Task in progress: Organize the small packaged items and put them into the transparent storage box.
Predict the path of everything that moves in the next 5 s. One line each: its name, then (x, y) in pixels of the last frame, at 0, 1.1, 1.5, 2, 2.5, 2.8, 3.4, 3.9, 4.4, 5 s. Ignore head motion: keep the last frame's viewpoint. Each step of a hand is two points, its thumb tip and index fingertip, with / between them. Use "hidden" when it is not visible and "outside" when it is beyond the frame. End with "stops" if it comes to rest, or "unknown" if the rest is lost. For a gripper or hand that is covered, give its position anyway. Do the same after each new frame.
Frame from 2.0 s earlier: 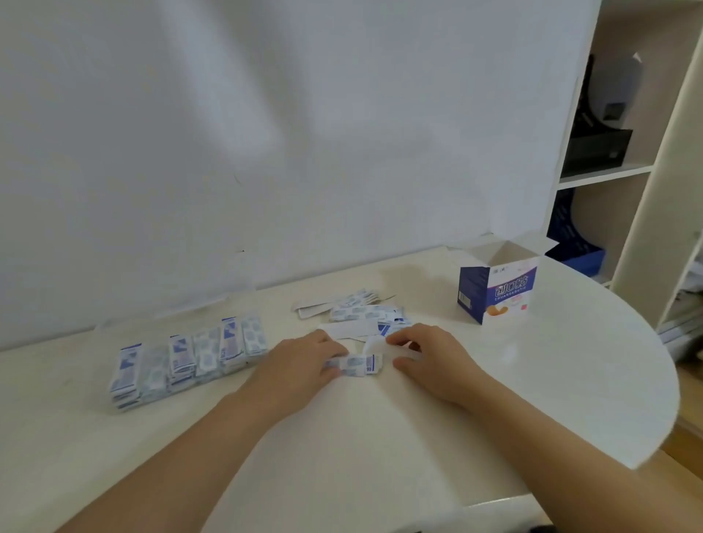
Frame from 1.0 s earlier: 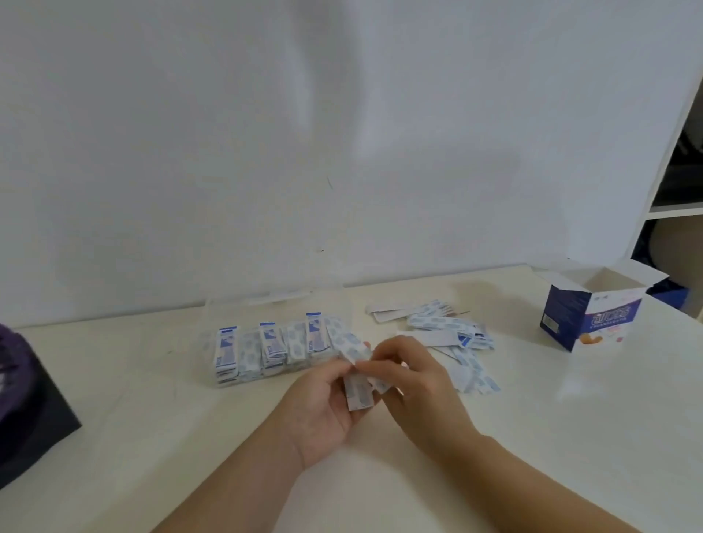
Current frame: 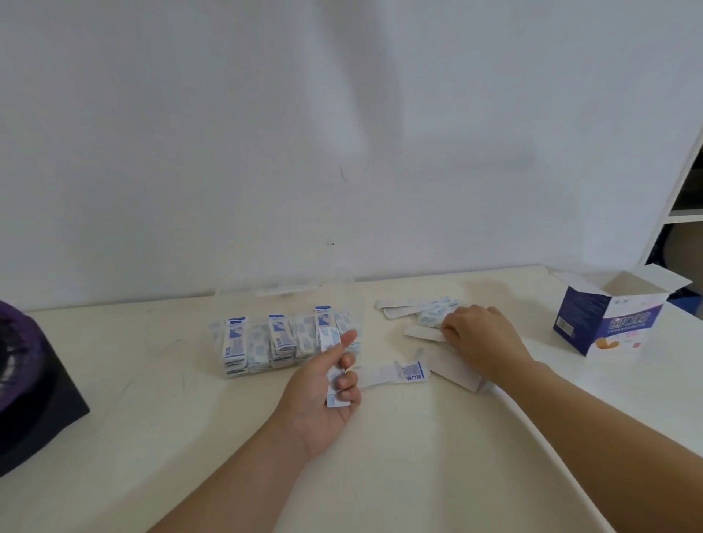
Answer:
bunch of light-blue patterned bandages: (335, 374) (297, 358) (303, 357) (327, 342) (306, 330) (296, 328) (329, 334) (302, 331) (309, 332) (339, 360)
bunch of dark-blue wrapped bandages: hidden hidden (377, 345) (379, 360) (355, 337) (348, 332) (378, 346) (344, 336) stops
left hand: (347, 343)/(360, 331) (306, 322)/(312, 328) (315, 323)/(317, 332) (353, 346)/(359, 341) (334, 324)/(337, 317) (330, 319)/(328, 316) (374, 331)/(366, 327) (341, 321)/(341, 331) (347, 327)/(341, 334) (368, 332)/(373, 339)
right hand: (446, 318)/(446, 330) (375, 365)/(372, 343) (386, 347)/(381, 352) (407, 336)/(383, 324) (389, 384)/(407, 391) (409, 328)/(402, 353) (379, 336)/(378, 363) (395, 362)/(393, 355) (385, 331)/(384, 346) (357, 362)/(347, 377)

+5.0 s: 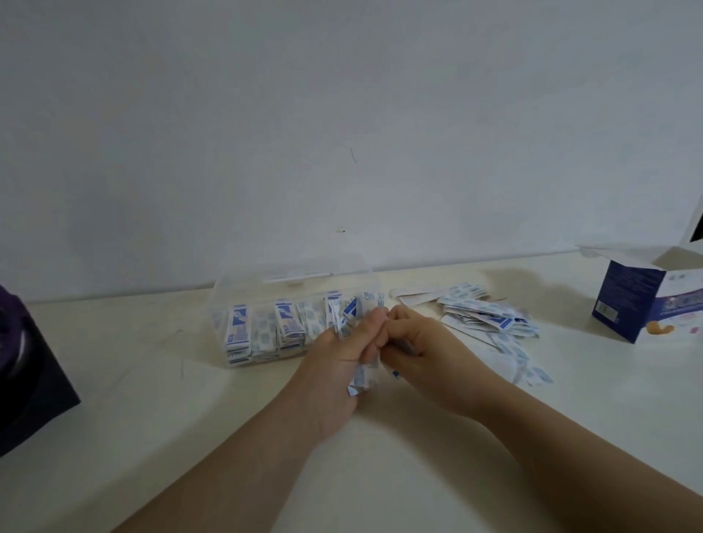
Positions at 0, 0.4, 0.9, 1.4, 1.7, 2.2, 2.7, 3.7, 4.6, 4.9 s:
bunch of dark-blue wrapped bandages: (362, 319) (401, 313) (390, 325) (384, 332) (375, 331) (380, 339) (393, 345) (399, 340) (389, 339) (382, 336)
left hand: (384, 309)/(389, 322) (366, 314)/(379, 309) (379, 316)/(401, 310) (367, 318)/(388, 312) (360, 316)/(379, 311) (365, 321)/(385, 319) (370, 321)/(392, 328) (375, 327)/(401, 329) (372, 327)/(392, 325) (364, 322)/(387, 323)
right hand: (372, 347)/(361, 360) (392, 313)/(399, 288) (385, 328)/(364, 307) (469, 370)/(468, 349) (448, 338)/(461, 356) (430, 319)/(417, 309) (414, 324)/(414, 330) (424, 295)/(402, 268) (514, 333)/(500, 339) (433, 359)/(437, 363)

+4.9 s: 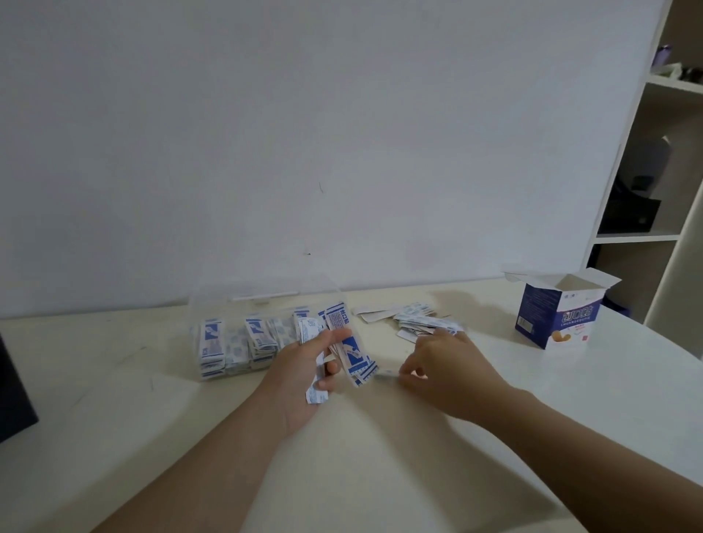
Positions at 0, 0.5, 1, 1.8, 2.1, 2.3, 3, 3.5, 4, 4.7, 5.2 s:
bunch of light-blue patterned bandages: (314, 359) (314, 358) (342, 384) (320, 360) (334, 362) (338, 362) (340, 331) (345, 327) (358, 331) (335, 371) (316, 324)
bunch of dark-blue wrapped bandages: (349, 345) (348, 342) (353, 311) (353, 344) (371, 351) (375, 352) (388, 359) (385, 363) (386, 366) (370, 337) (327, 304)
left hand: (334, 333)/(353, 334) (329, 330)/(350, 330) (339, 299)/(369, 334) (332, 326)/(358, 330) (353, 328)/(374, 336) (357, 329)/(374, 338) (356, 321)/(365, 336) (369, 313)/(376, 336) (390, 323)/(385, 343) (352, 328)/(362, 327) (334, 288)/(362, 283)
right hand: (393, 364)/(396, 368) (403, 385)/(422, 384) (340, 344)/(337, 339) (451, 374)/(450, 374) (402, 331)/(390, 338) (396, 323)/(373, 323) (379, 343)/(367, 334) (359, 367)/(357, 369) (356, 376)/(353, 373) (334, 394)/(328, 294) (317, 368)/(276, 250)

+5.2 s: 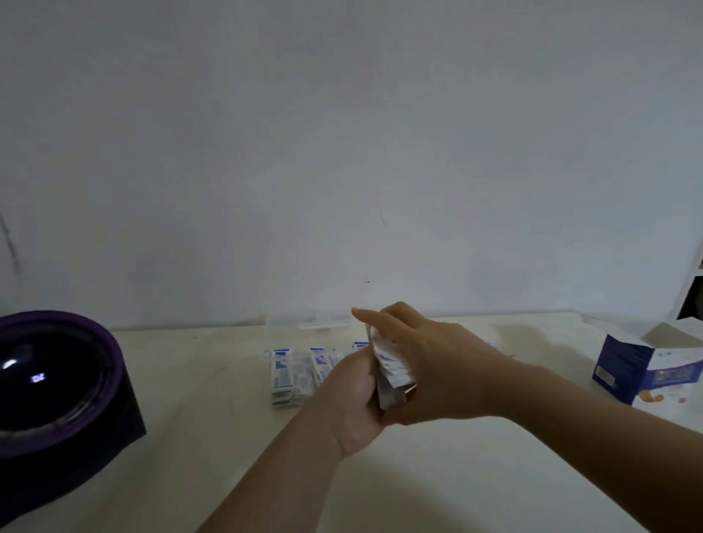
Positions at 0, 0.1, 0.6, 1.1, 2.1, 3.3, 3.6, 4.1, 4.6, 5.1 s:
bunch of light-blue patterned bandages: (383, 379) (370, 369) (319, 305) (307, 294) hidden hidden hidden hidden hidden hidden
bunch of dark-blue wrapped bandages: (394, 360) (381, 349) (341, 266) (334, 274) (302, 318) (309, 328) (316, 335) (328, 297) (341, 326) (316, 311)
left hand: (400, 342)/(430, 341) (387, 330)/(411, 327) (341, 318)/(354, 322) (300, 301)/(296, 290) (279, 346)/(281, 348) (277, 342)/(269, 356) (276, 339)/(274, 354) (335, 310)/(355, 317) (349, 334)/(365, 335) (326, 309)/(337, 301)
right hand: (383, 423)/(348, 305) (372, 409)/(339, 292) (315, 297)/(336, 302) (309, 291)/(319, 295) (296, 346)/(302, 338) (311, 352)/(308, 347) (320, 347)/(329, 353) (316, 266)/(288, 282) (342, 292)/(322, 268) (320, 293)/(312, 282)

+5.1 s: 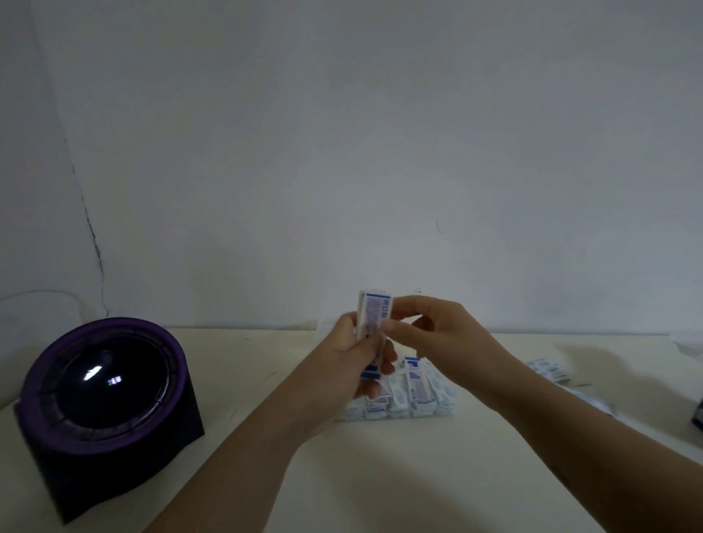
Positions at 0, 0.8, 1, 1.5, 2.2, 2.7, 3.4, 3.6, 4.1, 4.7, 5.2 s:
bunch of dark-blue wrapped bandages: (372, 332) (338, 296) (354, 305) (330, 355) (331, 365) (329, 378) stops
small stack of light-blue patterned bandages: hidden hidden hidden hidden hidden hidden (569, 396) (554, 390) (570, 360) (523, 410) (498, 413)
left hand: (382, 330)/(394, 321) (338, 312)/(322, 258) (313, 317)/(322, 290) (310, 346)/(322, 329) (310, 347)/(322, 331) (314, 336)/(322, 318) (522, 430)/(527, 408) (523, 428)/(524, 404) (542, 410)/(548, 394) (536, 409)/(549, 406) (517, 395)/(533, 396)
right hand: (378, 315)/(369, 301) (333, 300)/(319, 305) (356, 306)/(351, 309) (330, 369)/(340, 363) (341, 363)/(348, 369) (351, 315)/(344, 305) (583, 411)/(577, 381) (565, 393)/(559, 385) (587, 377)/(588, 378) (517, 374)/(515, 374) (534, 351)/(524, 352)

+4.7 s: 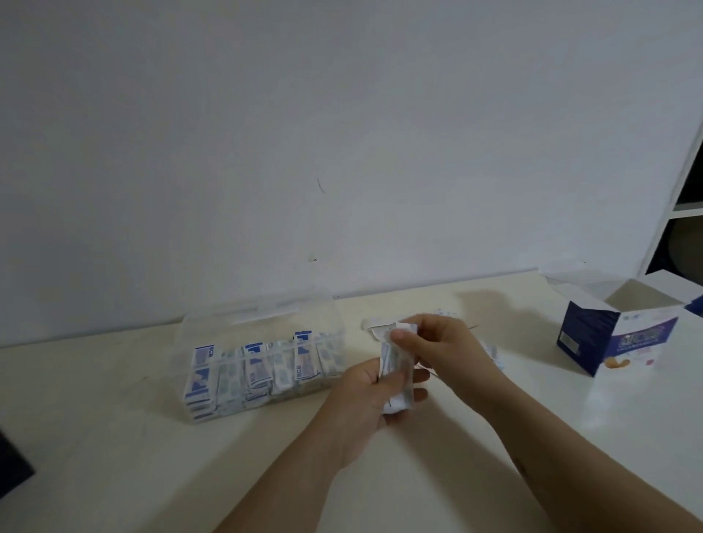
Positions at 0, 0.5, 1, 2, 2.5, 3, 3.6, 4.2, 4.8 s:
small stack of light-blue patterned bandages: (398, 368) (376, 376) (365, 372) (355, 349) (352, 347) (352, 348) (355, 347) (351, 346) (371, 353)
small stack of dark-blue wrapped bandages: (377, 326) (377, 326) (381, 322) (393, 362) (392, 359) (385, 358) (382, 350) (385, 359) (400, 369)
few dark-blue wrapped bandages: (446, 350) (446, 350) (446, 350) (446, 350) (462, 346) (415, 349) (406, 352) (426, 335) (419, 349)
left hand: (409, 365)/(423, 359) (392, 354)/(411, 351) (374, 348)/(389, 337) (386, 353)/(389, 356) (382, 351)/(387, 346) (383, 349)/(390, 346) (386, 349)/(389, 348) (391, 349)/(386, 349) (411, 351)/(416, 352)
right hand: (390, 332)/(388, 333) (411, 305)/(403, 308) (396, 314)/(396, 320) (453, 306)/(445, 319) (451, 332)/(461, 357) (410, 339)/(395, 355) (397, 339)/(390, 337) (424, 323)/(417, 325) (415, 336)/(407, 328)

